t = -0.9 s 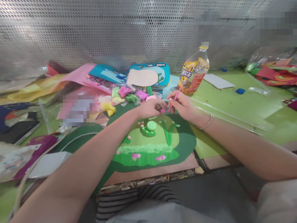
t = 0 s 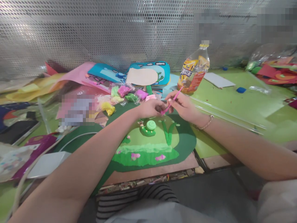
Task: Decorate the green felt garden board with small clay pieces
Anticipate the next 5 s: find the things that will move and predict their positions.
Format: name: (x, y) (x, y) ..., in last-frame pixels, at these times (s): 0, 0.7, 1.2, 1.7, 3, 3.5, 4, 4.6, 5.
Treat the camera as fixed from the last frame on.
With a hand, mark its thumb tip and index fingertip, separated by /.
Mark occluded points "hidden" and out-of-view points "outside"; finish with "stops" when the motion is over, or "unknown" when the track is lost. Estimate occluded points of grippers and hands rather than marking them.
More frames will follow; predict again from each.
pink sculpting tool: (174, 100) (173, 101) (174, 99) (173, 90) (167, 96) (167, 97) stops
bag of pale yellow clay: (117, 100) (117, 100) (117, 100) (117, 100) hidden hidden hidden (145, 96) (156, 101)
bag of bright yellow clay: (108, 108) (108, 108) (108, 108) (108, 108) (116, 82) (144, 86) stops
left hand: (163, 117)/(165, 114) (164, 119)/(164, 115) (163, 116)/(164, 113) (160, 98)/(157, 104) (120, 79)/(115, 79) (127, 93)/(125, 91) (121, 105)/(121, 101) (144, 97)/(146, 86) (157, 106)/(157, 91)
right hand: (168, 100)/(167, 101) (168, 100)/(167, 101) (169, 99)/(167, 99) (172, 92)/(169, 94) (166, 97)/(163, 100) (166, 98)/(163, 101) (166, 99)/(163, 102) (164, 102)/(161, 99) (162, 103)/(161, 96)

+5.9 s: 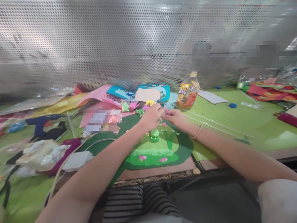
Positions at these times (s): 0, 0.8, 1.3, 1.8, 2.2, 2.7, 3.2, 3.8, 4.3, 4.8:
pink sculpting tool: (167, 110) (167, 112) (169, 109) (168, 109) (168, 109) (167, 109) (168, 109) (176, 104) (175, 107) (173, 114)
left hand: (158, 117)/(164, 114) (158, 117)/(167, 110) (158, 116)/(165, 110) (158, 117)/(165, 109) (160, 119)/(168, 110) (160, 111)/(160, 114) (162, 112)/(160, 116) (163, 105)/(162, 112) (176, 119)/(168, 108) (173, 121)/(166, 115)
right hand: (161, 116)/(164, 119) (163, 113)/(165, 117) (165, 108)/(167, 114) (164, 111)/(167, 113) (165, 112)/(166, 114) (163, 112)/(165, 116) (165, 111)/(166, 116) (171, 108)/(173, 112) (171, 110)/(174, 112) (166, 116)/(166, 118)

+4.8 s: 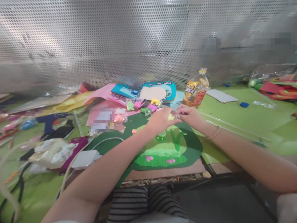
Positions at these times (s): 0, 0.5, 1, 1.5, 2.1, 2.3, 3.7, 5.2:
pink sculpting tool: (181, 113) (181, 114) (185, 112) (181, 113) (182, 113) (184, 113) (187, 102) (185, 104)
bag of pale yellow clay: (172, 116) (171, 117) (172, 116) (171, 117) (171, 117) (171, 117) (163, 107) (160, 108)
left hand: (181, 121)/(173, 114) (181, 121)/(173, 117) (183, 121)/(176, 116) (183, 123)/(175, 118) (181, 123)/(174, 117) (181, 122)/(173, 117) (174, 106)/(164, 111) (166, 103)/(160, 111)
right hand: (174, 116)/(174, 118) (173, 117)/(173, 121) (176, 117)/(176, 119) (174, 118)/(174, 120) (175, 116)/(178, 121) (175, 115)/(174, 118) (180, 104)/(183, 108) (175, 110)/(177, 113)

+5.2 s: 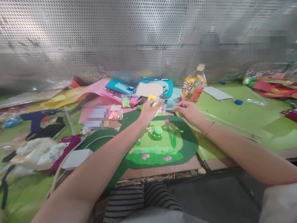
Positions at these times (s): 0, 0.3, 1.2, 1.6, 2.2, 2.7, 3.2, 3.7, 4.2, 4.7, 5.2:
pink sculpting tool: (182, 101) (177, 109) (172, 118) (172, 119) (172, 118) (171, 119) (171, 120) (170, 118) (171, 118) (170, 118) (176, 110)
bag of pale yellow clay: (157, 105) (156, 105) (157, 106) (159, 108) (159, 108) (162, 115) (163, 117) (162, 117) (162, 118) (159, 113) (158, 112)
left hand: (163, 101)/(157, 108) (163, 100)/(155, 108) (164, 100)/(155, 109) (165, 101)/(157, 109) (167, 104)/(160, 111) (172, 110)/(162, 118) (172, 111)/(161, 118) (172, 111)/(160, 117) (171, 111)/(161, 118) (165, 104)/(159, 115) (166, 108)/(160, 111)
right hand: (171, 108)/(173, 111) (168, 115)/(169, 115) (167, 120)/(167, 123) (166, 122)/(167, 124) (172, 119)/(166, 122) (173, 120)/(168, 123) (173, 121)/(170, 123) (173, 119)/(169, 122) (168, 120)/(165, 119) (167, 121)/(165, 120) (171, 112)/(169, 112)

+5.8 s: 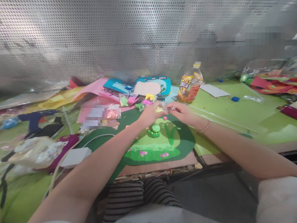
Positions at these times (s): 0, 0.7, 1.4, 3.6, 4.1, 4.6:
pink sculpting tool: (174, 109) (176, 106) (179, 103) hidden hidden hidden
bag of pale yellow clay: (160, 109) (162, 110) (162, 114) (140, 93) stops
left hand: (167, 113)/(163, 110) (167, 103)/(161, 106) (166, 104)/(163, 109) (197, 145)/(200, 140) (198, 189)/(205, 187) (196, 189)/(201, 189)

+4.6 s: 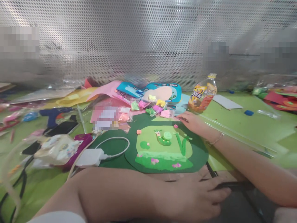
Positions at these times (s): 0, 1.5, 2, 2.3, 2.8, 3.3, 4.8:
bag of pale yellow clay: (152, 98) hidden hidden (151, 96) (168, 114) (169, 113) hidden
right hand: (181, 119)/(176, 119) (138, 97)/(137, 97) (150, 107)/(148, 105) (153, 98)/(150, 97) (172, 113)/(171, 110) (173, 109)/(176, 105) (148, 103)/(146, 102)

